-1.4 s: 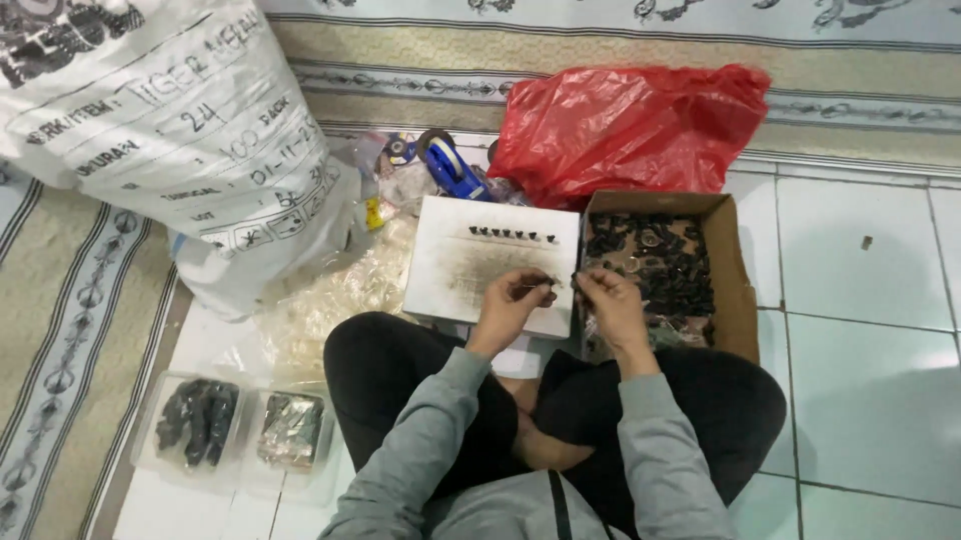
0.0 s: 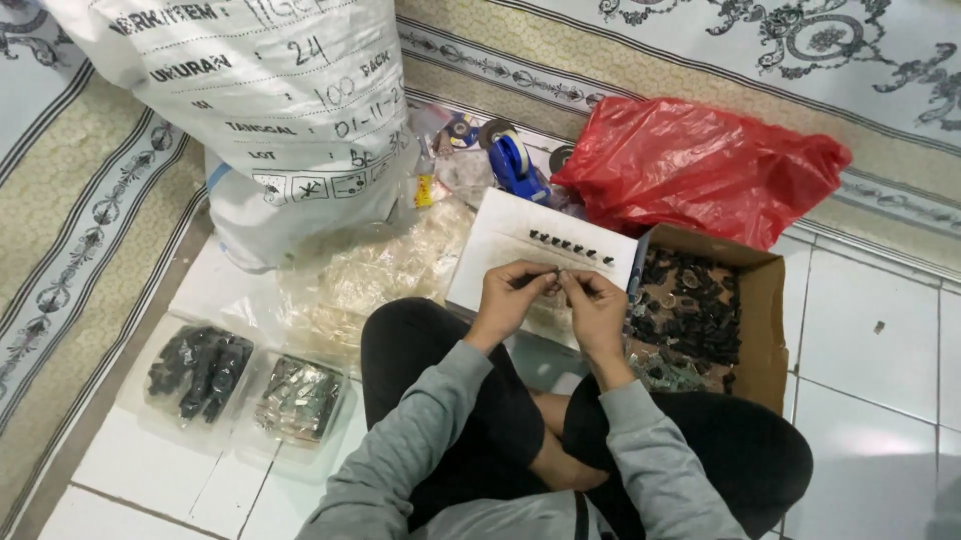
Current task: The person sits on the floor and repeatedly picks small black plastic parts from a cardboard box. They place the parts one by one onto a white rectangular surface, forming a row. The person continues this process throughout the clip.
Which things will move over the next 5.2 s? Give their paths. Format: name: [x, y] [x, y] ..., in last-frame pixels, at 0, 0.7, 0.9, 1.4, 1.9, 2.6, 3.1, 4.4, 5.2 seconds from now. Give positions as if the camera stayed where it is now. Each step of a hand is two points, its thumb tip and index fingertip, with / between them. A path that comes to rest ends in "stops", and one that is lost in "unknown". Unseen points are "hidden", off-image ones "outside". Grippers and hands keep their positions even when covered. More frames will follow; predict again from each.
small black plastic part: [559, 273] [516, 227] stops
left hand: [558, 276]/[558, 267] [509, 258]/[505, 232] [515, 256]/[507, 232] [514, 256]/[510, 232] [515, 257]/[503, 233] [525, 282]/[522, 261] [627, 318]/[638, 304] [683, 306]/[672, 307] [613, 306]/[614, 297]
right hand: [559, 271]/[558, 277] [519, 229]/[519, 224] [520, 231]/[521, 226] [519, 234]/[522, 223] [658, 250]/[669, 238] [664, 339]/[673, 334] [691, 324]/[698, 315] [683, 312]/[676, 322] [657, 304]/[652, 302]

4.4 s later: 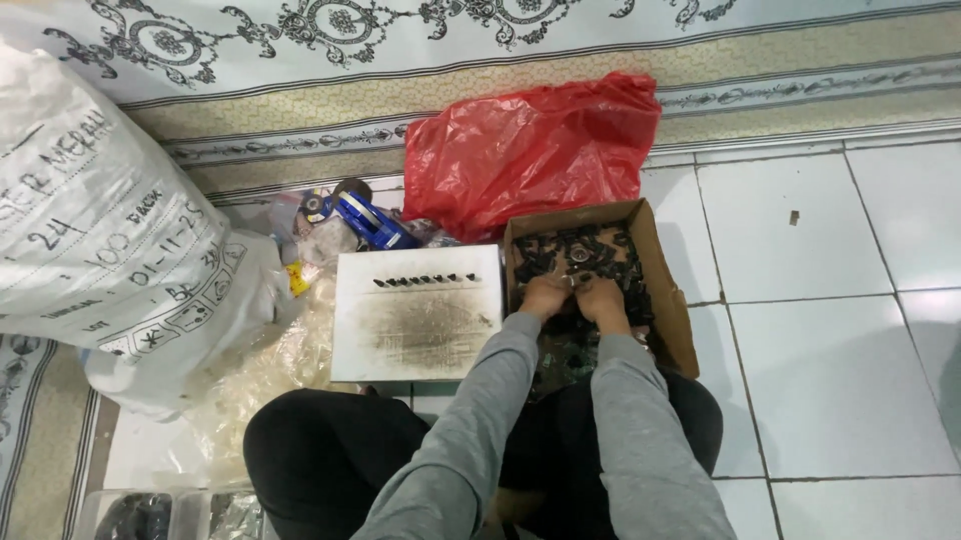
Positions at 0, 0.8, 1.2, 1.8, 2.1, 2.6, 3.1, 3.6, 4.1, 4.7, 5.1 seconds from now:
small black plastic part: hidden [459, 329] [428, 348] [385, 327] [350, 285] [360, 280] stops
left hand: [571, 285]/[568, 287] [451, 333]/[455, 321] [414, 358]/[417, 344] [379, 334]/[382, 321] [323, 307]/[319, 284] [335, 314]/[333, 287] [335, 315]/[332, 289] [349, 300]/[346, 281] [537, 266]/[540, 272] [539, 267]/[544, 266] [551, 264]/[551, 263]
right hand: [583, 287]/[585, 298] [501, 310]/[500, 308] [431, 347]/[430, 347] [380, 338]/[380, 331] [349, 287]/[348, 279] [361, 280]/[361, 275] [358, 287]/[353, 277] [462, 252]/[460, 240] [552, 276]/[552, 279] [559, 269]/[555, 283] [560, 261]/[561, 263]

